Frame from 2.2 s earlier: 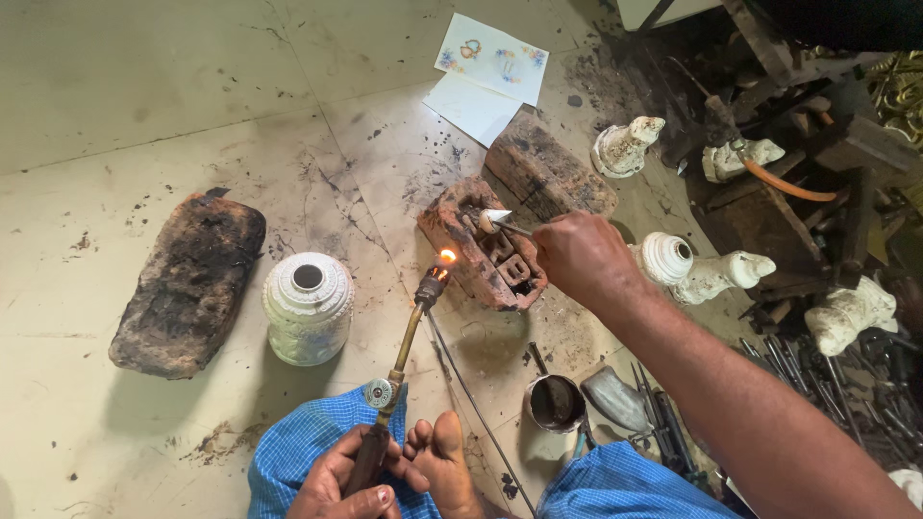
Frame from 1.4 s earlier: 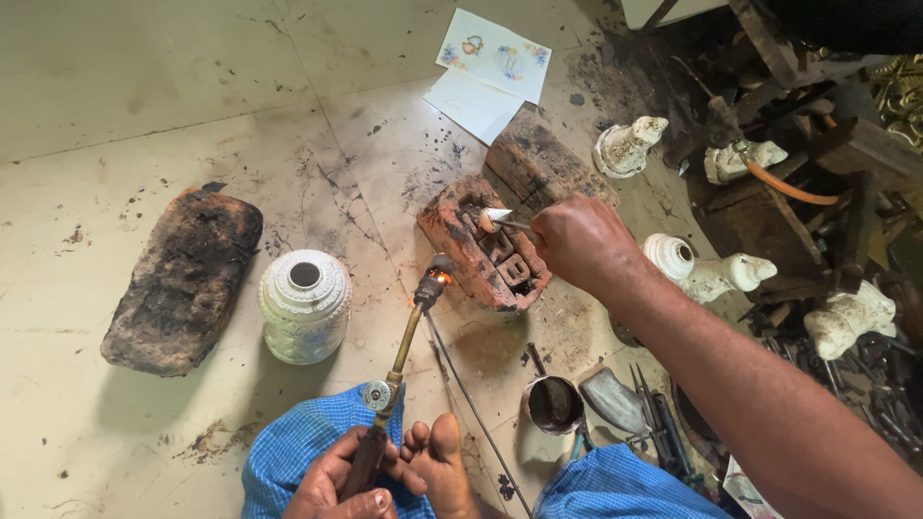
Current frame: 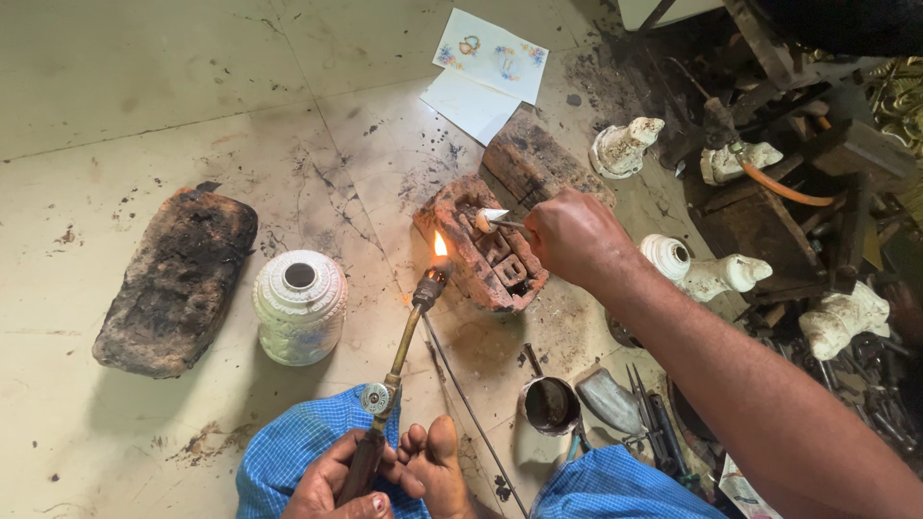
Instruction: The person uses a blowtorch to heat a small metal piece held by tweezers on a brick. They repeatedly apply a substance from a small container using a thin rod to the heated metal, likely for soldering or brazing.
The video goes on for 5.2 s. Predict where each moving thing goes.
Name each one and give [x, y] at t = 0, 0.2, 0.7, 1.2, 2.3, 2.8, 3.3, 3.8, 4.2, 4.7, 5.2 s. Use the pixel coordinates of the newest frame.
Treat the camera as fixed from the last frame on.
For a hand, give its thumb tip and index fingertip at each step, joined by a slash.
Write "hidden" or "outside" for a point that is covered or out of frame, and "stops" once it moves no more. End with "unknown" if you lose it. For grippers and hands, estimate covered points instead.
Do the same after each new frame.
brass blowtorch with wooden handle: [387, 394] [388, 392] [384, 387] [383, 386] [401, 389] [398, 389] [423, 384] [457, 356] [455, 346] [450, 359] [450, 361]
long metal tweezers: [519, 226] [520, 226] [522, 226] [526, 226] [501, 419] [519, 449] [534, 435] stops
left hand: [383, 495]/[394, 452] [383, 494]/[393, 449] [380, 487]/[390, 442] [377, 486]/[390, 437] [391, 489]/[405, 441] [391, 485]/[402, 443] [392, 490]/[406, 459] [424, 461]/[435, 435] [425, 465]/[430, 455] stops
right hand: [546, 231]/[547, 249] [548, 230]/[551, 252] [540, 234]/[542, 244] [547, 232]/[551, 247] [518, 452]/[507, 444] [521, 433]/[505, 414] [404, 426]/[391, 393] [420, 389]/[449, 367] [431, 359]/[439, 345] [427, 369]/[433, 360] [426, 378]/[429, 365]

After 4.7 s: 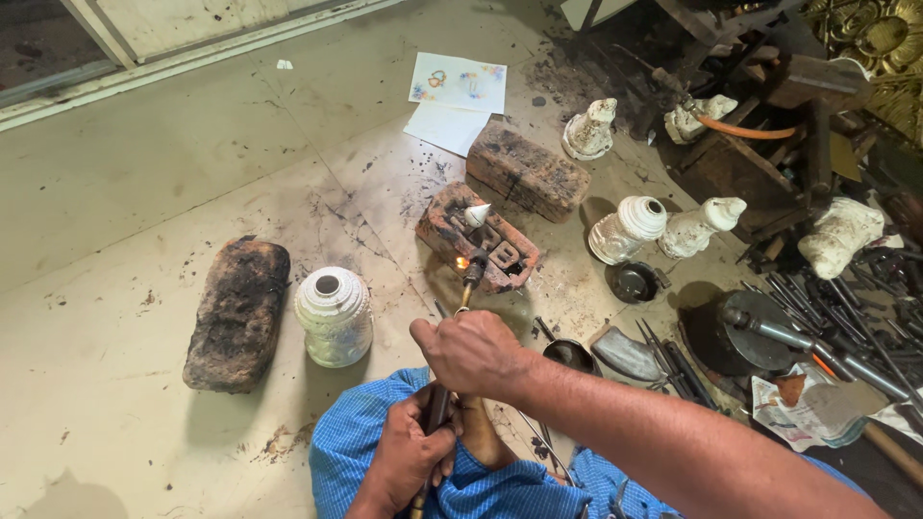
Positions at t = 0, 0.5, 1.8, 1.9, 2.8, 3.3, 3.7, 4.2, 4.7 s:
brass blowtorch with wooden handle: [456, 333] [455, 334] [440, 350] [432, 354] [431, 337] [435, 333] stops
long thin metal rod: [522, 417] [522, 417] [494, 374] [494, 370] [534, 262] [543, 267] [403, 221] [388, 227] [384, 227]
left hand: [454, 429]/[456, 422] [452, 430]/[455, 423] [449, 428]/[453, 384] [444, 431]/[447, 391] [437, 406]/[441, 366] [438, 401]/[445, 365] [446, 405]/[449, 375] stops
right hand: [437, 345]/[442, 337] [438, 352]/[438, 341] [509, 420]/[518, 397] [514, 409]/[515, 389] [578, 328]/[573, 303] [574, 328]/[565, 301] [437, 367]/[443, 322] [435, 347]/[429, 318] [438, 346]/[429, 318]

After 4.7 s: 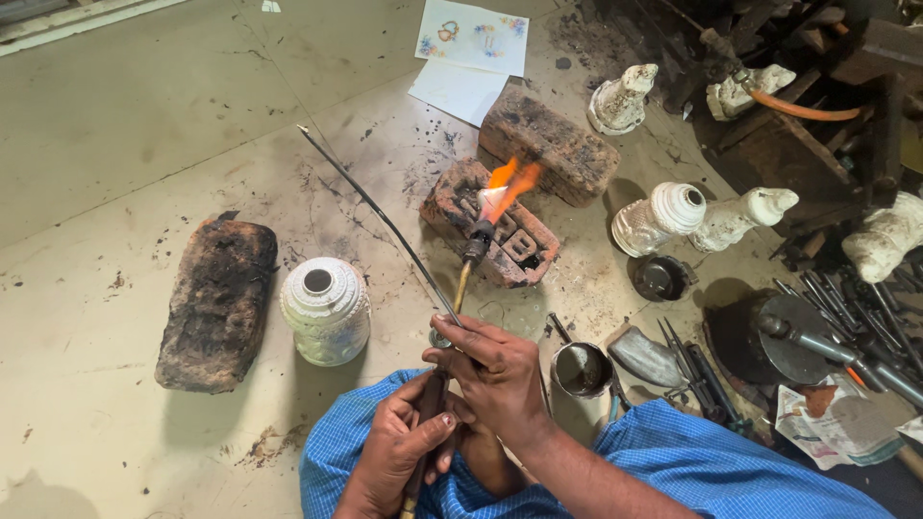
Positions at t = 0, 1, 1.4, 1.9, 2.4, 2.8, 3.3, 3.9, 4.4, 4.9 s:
brass blowtorch with wooden handle: [447, 342] [444, 341] [447, 339] [425, 336] [435, 335] stops
long thin metal rod: [389, 223] [383, 226] [424, 221] [543, 252] [542, 261] stops
left hand: [450, 413]/[457, 383] [450, 412]/[456, 387] [451, 419]/[454, 374] [430, 418]/[442, 368] [438, 417]/[448, 370] stops
right hand: [445, 354]/[436, 323] [446, 348]/[432, 327] [485, 335]/[488, 289] [586, 325]/[580, 293] [588, 340]/[580, 309] [581, 335]/[574, 307] stops

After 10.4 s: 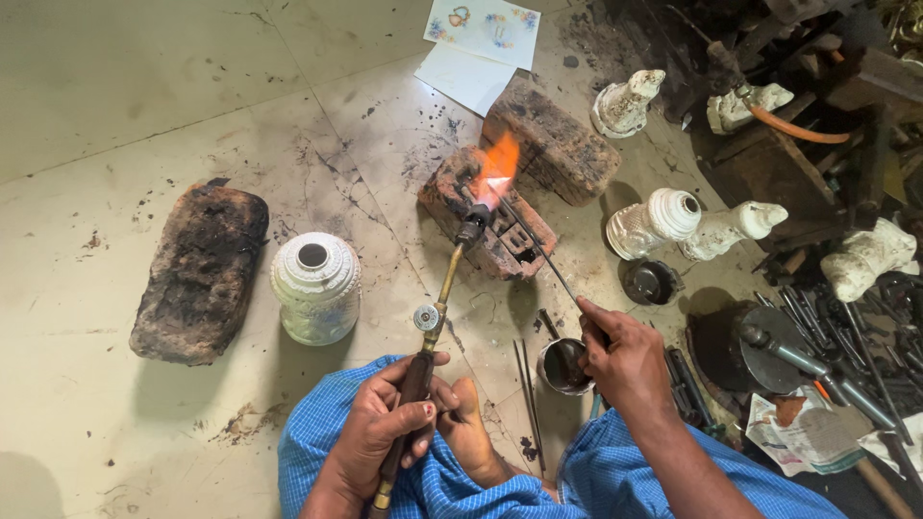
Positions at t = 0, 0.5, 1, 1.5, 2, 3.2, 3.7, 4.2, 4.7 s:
left hand: [431, 405]/[442, 359] [431, 406]/[444, 359] [431, 404]/[443, 358] [430, 405]/[442, 358] [430, 405]/[442, 358] [429, 406]/[440, 359] [429, 411]/[440, 400] [416, 403]/[423, 365] [418, 406]/[429, 383]

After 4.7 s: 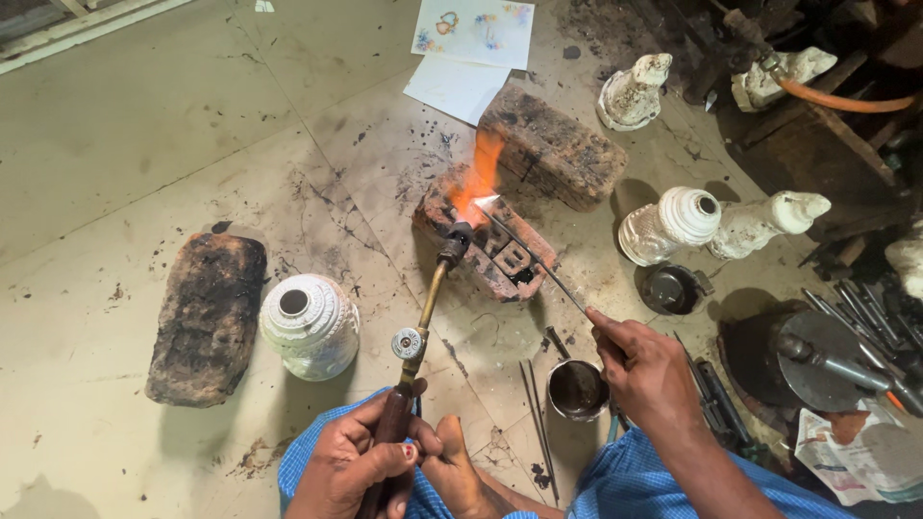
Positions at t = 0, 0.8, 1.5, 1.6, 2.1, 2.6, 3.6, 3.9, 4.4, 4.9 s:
left hand: [407, 451]/[425, 421] [405, 453]/[423, 403] [418, 448]/[399, 338] [418, 448]/[389, 332] [417, 453]/[386, 332] [402, 473]/[398, 349] [402, 465]/[396, 338] stops

